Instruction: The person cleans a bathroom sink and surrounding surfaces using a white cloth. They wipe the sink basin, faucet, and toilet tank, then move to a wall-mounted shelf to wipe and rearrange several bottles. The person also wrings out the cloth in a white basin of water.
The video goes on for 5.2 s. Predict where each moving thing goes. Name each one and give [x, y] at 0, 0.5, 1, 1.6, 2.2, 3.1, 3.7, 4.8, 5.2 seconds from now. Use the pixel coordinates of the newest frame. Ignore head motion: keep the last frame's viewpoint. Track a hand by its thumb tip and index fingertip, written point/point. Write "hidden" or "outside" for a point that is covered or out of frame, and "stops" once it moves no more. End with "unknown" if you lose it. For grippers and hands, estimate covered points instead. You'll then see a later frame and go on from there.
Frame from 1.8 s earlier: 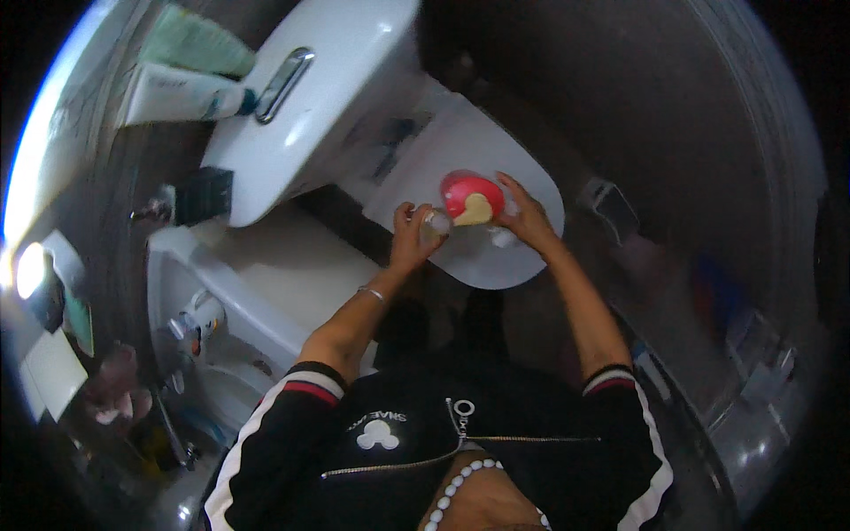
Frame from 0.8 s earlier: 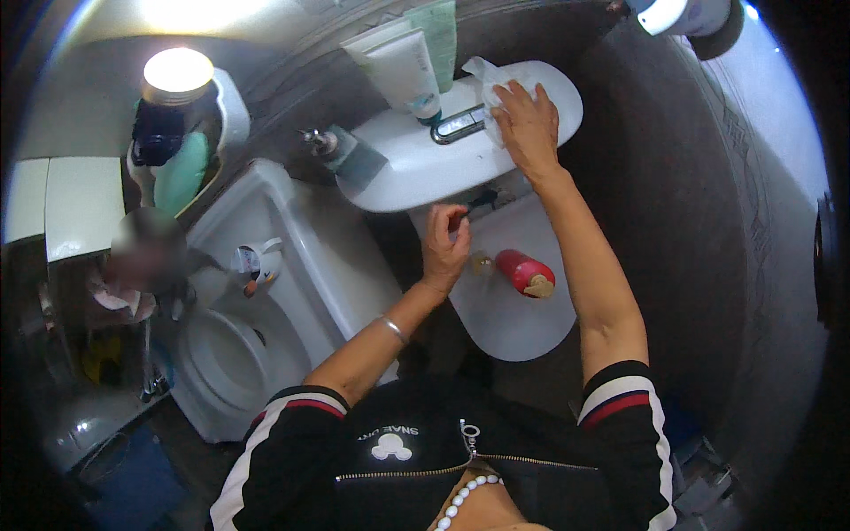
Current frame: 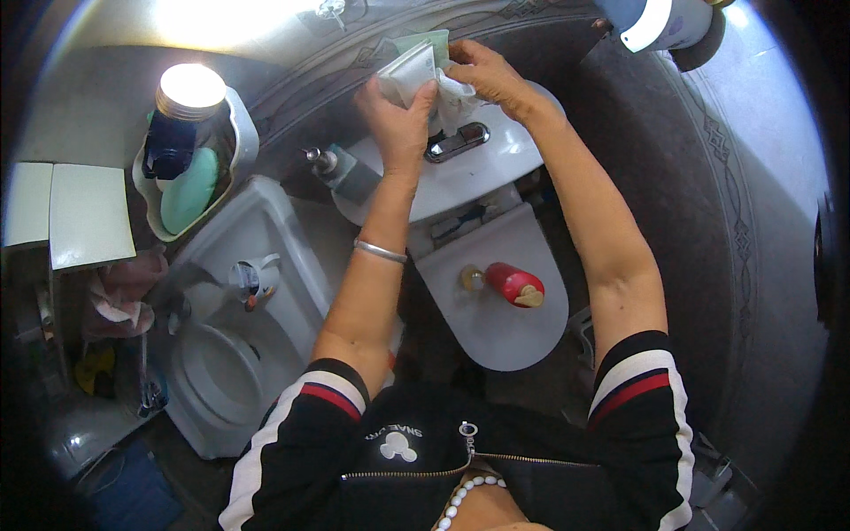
white cloth: [456, 100] [487, 133] [457, 105] [467, 96] [406, 125] [514, 153] [455, 356] hidden hidden
green tube: [428, 44] [471, 57] [402, 271] [373, 266] [372, 266] [386, 252] [384, 249] [369, 288] [383, 258]
white tube with teal cap: [412, 77] [466, 97] [407, 293] [375, 296] [376, 289] [387, 263] [383, 273] [373, 312] [375, 288]
white tube with green label: [398, 64] [399, 168] [402, 286] hidden hidden hidden hidden hidden hidden
left hand: [436, 88]/[388, 74] [488, 114]/[476, 82] [409, 302]/[410, 284] [369, 299]/[371, 286] [371, 293]/[372, 281] [383, 276]/[381, 262] [384, 271]/[380, 257] [384, 295]/[379, 276] [379, 280]/[378, 265]
right hand: [448, 72]/[446, 55] [489, 87]/[480, 71] [469, 95]/[464, 85] [478, 101]/[469, 93] [430, 123]/[417, 112] [522, 146]/[518, 137] [467, 341]/[442, 337] [230, 388]/[228, 378] [259, 395]/[256, 378]

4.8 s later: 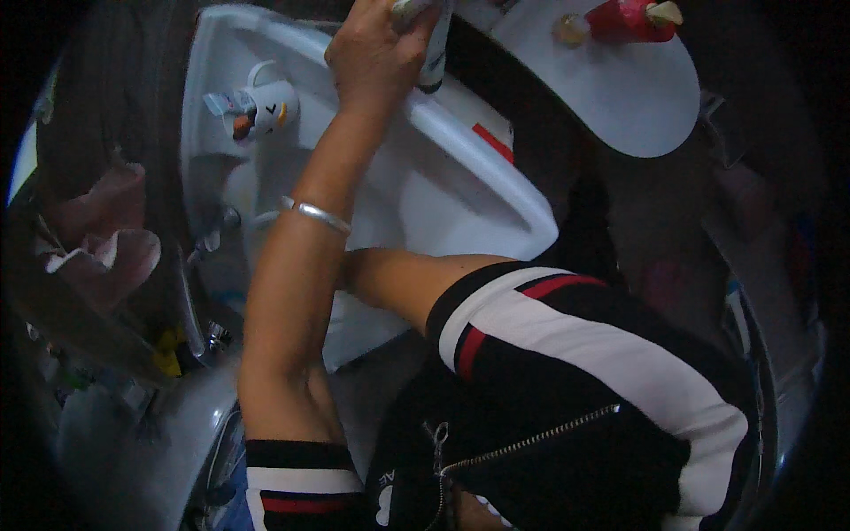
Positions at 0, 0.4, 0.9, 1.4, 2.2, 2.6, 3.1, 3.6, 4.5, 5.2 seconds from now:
white cloth: hidden hidden [468, 9] outside hidden outside outside hidden outside hidden
green tube: [405, 8] outside outside outside outside outside outside stops
white tube with teal cap: [434, 46] [425, 26] [418, 30] [420, 26] [418, 20] [417, 14] [425, 9] stops
left hand: [437, 14]/outside [427, 13]/outside [417, 16]/outside [410, 17]/[399, 2] [410, 23]/[400, 5] [416, 19]/[404, 4] [418, 20]/outside [419, 19]/[408, 0] [421, 22]/outside [423, 13]/outside
right hand: [322, 271]/[316, 261] [339, 257]/[331, 238] outside [422, 11]/[429, 11] unknown

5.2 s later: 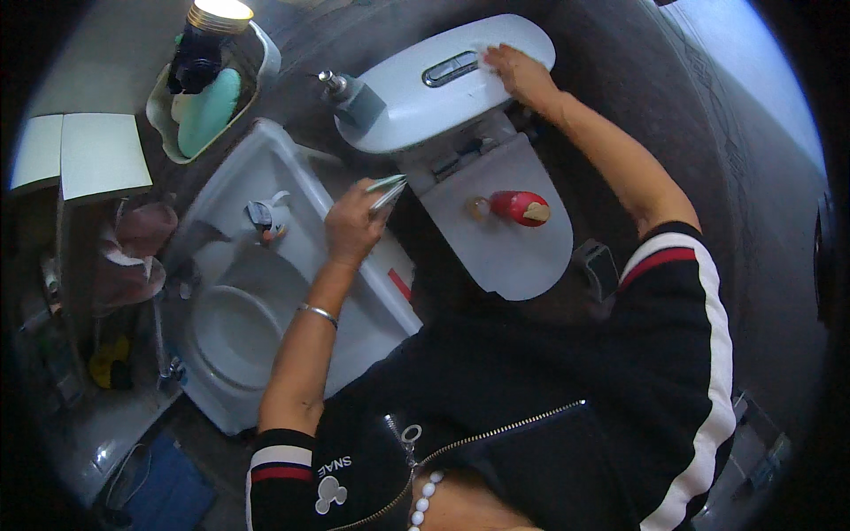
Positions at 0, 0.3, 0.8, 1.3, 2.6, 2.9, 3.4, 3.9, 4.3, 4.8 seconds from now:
white cloth: [486, 61] [465, 79] [423, 107] [446, 46] [524, 21] [543, 59] [549, 36] [436, 102] [441, 95] [452, 28]
right hand: [507, 67]/[489, 53] [476, 99]/[464, 81] [455, 108]/[440, 91] [432, 73]/[415, 64] [529, 30]/[529, 22] [529, 60]/[545, 64] [537, 52]/[550, 41] [457, 115]/[438, 98] [450, 99]/[428, 82] [469, 36]/[454, 21]

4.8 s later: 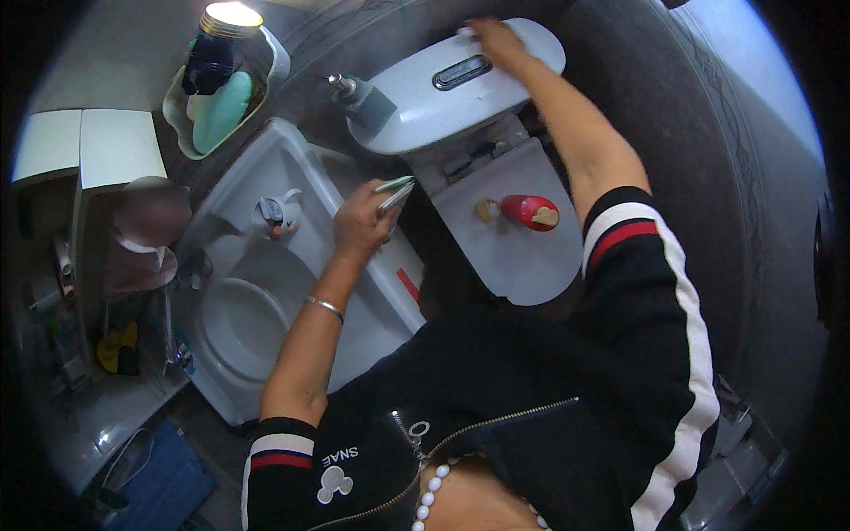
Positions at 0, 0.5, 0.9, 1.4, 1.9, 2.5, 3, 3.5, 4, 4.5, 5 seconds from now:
white cloth: [466, 32] [456, 79] [446, 128] [480, 218] [496, 224] [514, 137] [487, 90] [463, 56] [459, 75] [462, 72] [468, 67]
green tube: [394, 183] [391, 181] [389, 181] [392, 177] [424, 59] [416, 3] [401, 12] [397, 22] [397, 23] [396, 20] [389, 16]
white tube with teal cap: [396, 200] [395, 203] [395, 205] [393, 205] [458, 105] [447, 36] [442, 21] outside [455, 10] [451, 10] [441, 11]
left hand: [397, 206]/[395, 190] [391, 205]/[389, 192] [389, 204]/[386, 190] [389, 201]/[386, 184] [444, 97]/[435, 78] [439, 21]/[421, 13] [448, 41]/[411, 14] [434, 50]/[414, 31] [439, 48]/[410, 26] [440, 54]/[407, 23] [429, 45]/[401, 21]
right hand: [482, 40]/[468, 25] [518, 55]/[520, 42] [460, 135]/[446, 121] [487, 205]/[479, 207] [518, 214]/[498, 198] [530, 116]/[521, 117] [432, 63]/[460, 36] [454, 29]/[458, 16] [447, 47]/[448, 30] [450, 44]/[452, 20] [454, 40]/[456, 14]

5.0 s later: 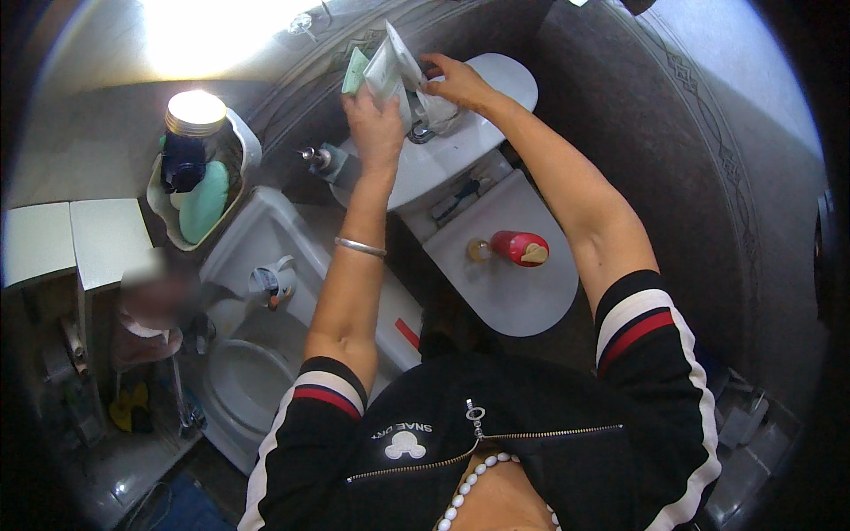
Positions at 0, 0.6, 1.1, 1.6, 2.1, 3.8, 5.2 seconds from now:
white cloth: [440, 113] [432, 111] [450, 112] [439, 108] [461, 124] [475, 291] [523, 279]
green tube: [355, 73] [340, 79] [345, 80] [344, 76] [340, 81] [344, 92] [342, 99]
left hand: [397, 99]/[367, 77] [387, 101]/[357, 84] [389, 103]/[367, 87] [385, 99]/[362, 85] [381, 101]/[353, 88] [375, 99]/[339, 93] [486, 267]/[492, 236]
right hand: [423, 88]/[422, 58] [409, 86]/[420, 59] [416, 94]/[430, 61] [414, 89]/[417, 59] [427, 98]/[439, 68] [470, 263]/[477, 261] [515, 266]/[532, 230]

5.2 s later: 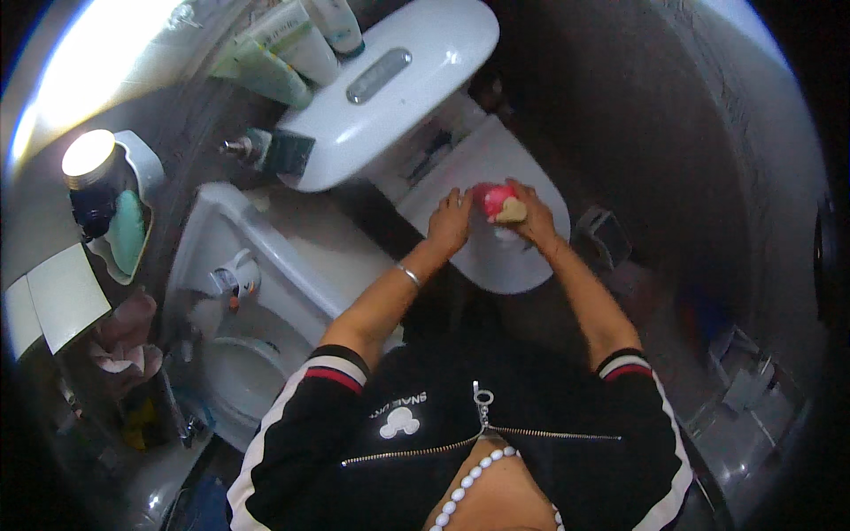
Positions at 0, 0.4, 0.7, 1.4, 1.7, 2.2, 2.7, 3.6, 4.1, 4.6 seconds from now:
red pump bottle: [499, 203] [509, 195] [516, 194] outside outside hidden hidden outside stops
small clear bottle: [451, 208] [451, 208] [451, 208] [451, 208] [451, 208] [451, 208] [456, 206] [465, 164] [474, 115] [319, 106]
white cloth: [506, 235] [522, 229] [536, 235] [521, 8] outside [502, 140] hidden hidden [505, 177] [362, 132]
left hand: [465, 224]/[468, 191] [458, 227]/[462, 197] [493, 217]/[500, 177] [393, 233]/[380, 200] [380, 231]/[373, 203] [348, 244]/[345, 223] [326, 244]/[327, 230] [328, 246]/[330, 235] [328, 242]/[329, 232] [332, 240]/[329, 226]
right hand: [495, 222]/[511, 181] [518, 203]/[533, 181] [551, 197]/[556, 180] outside outside [478, 93]/[475, 86] [453, 230]/[456, 195] [466, 213]/[472, 196] [501, 138]/[501, 101] [312, 108]/[327, 79]

